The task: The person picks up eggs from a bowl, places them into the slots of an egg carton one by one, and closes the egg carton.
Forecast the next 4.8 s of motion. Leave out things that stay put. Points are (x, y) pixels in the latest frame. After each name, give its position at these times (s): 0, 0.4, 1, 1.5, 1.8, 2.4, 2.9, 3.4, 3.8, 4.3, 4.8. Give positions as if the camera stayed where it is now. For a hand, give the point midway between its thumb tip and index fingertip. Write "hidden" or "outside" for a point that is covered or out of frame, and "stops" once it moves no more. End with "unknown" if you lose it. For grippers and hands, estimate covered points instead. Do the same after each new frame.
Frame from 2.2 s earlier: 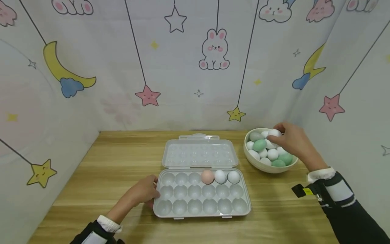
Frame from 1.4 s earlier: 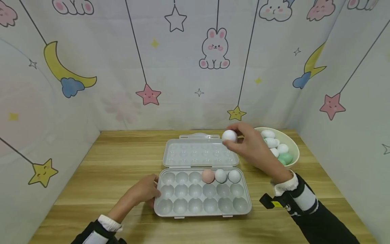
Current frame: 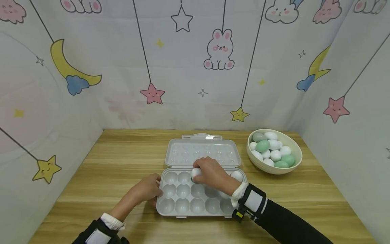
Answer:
green egg: (263, 146) (263, 146) (263, 146) (263, 146) (263, 146) (263, 146) (263, 146) (261, 143) (261, 143) (264, 145) (258, 132)
right hand: (190, 173) (191, 175) (192, 172) (203, 158) (219, 148) (254, 138) (257, 140) (255, 142) (254, 143) (257, 142) (248, 130)

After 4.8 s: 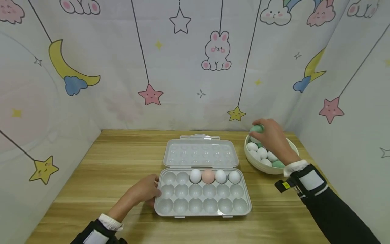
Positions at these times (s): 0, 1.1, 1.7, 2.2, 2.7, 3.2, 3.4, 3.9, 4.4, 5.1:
green egg: (257, 130) (190, 150) (181, 171) (180, 175) stops
right hand: (246, 129) (184, 150) (176, 171) (175, 175) (174, 177) (174, 177) (176, 174) (194, 154) (223, 133) (247, 131)

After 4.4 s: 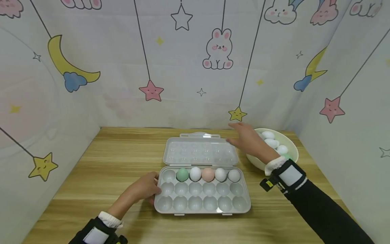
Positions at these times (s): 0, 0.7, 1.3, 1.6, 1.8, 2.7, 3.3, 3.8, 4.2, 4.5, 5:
gray egg: hidden hidden (254, 136) (254, 136) (254, 136) (254, 127) (219, 126) (179, 145) (170, 163) (168, 170) (167, 174)
right hand: (224, 132) (248, 129) (248, 134) (248, 134) (248, 134) (247, 127) (212, 126) (173, 145) (163, 163) (162, 169) (163, 172)

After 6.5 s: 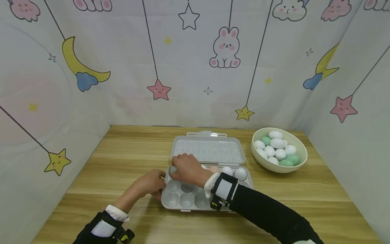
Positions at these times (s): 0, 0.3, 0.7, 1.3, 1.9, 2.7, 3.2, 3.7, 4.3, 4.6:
right hand: (171, 169) (171, 169) (172, 165) (205, 135) (251, 121) (269, 137) (270, 144) (271, 143) (275, 137) (273, 141)

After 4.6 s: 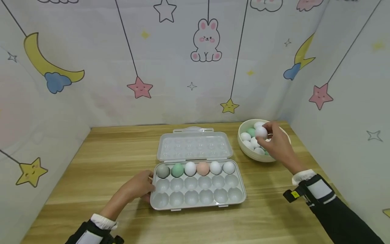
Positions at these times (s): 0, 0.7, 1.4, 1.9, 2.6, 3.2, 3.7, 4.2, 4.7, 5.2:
white egg: (261, 134) (247, 155) (233, 176) (232, 179) stops
right hand: (256, 133) (240, 153) (228, 174) (227, 178) (227, 179) (232, 169) (250, 140) (256, 123) (252, 124) (252, 125)

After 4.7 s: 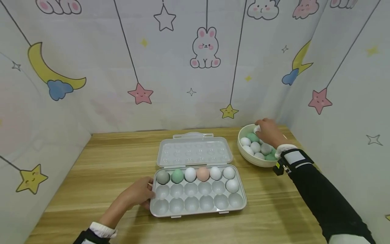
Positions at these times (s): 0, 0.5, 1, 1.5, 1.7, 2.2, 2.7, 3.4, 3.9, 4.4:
white egg: (259, 129) (257, 130) (257, 130) (260, 124) (261, 120) (260, 115) (253, 126) (236, 157) (225, 176) (219, 186)
right hand: (251, 128) (252, 130) (252, 130) (255, 124) (256, 120) (255, 114) (247, 125) (231, 155) (219, 174) (214, 184)

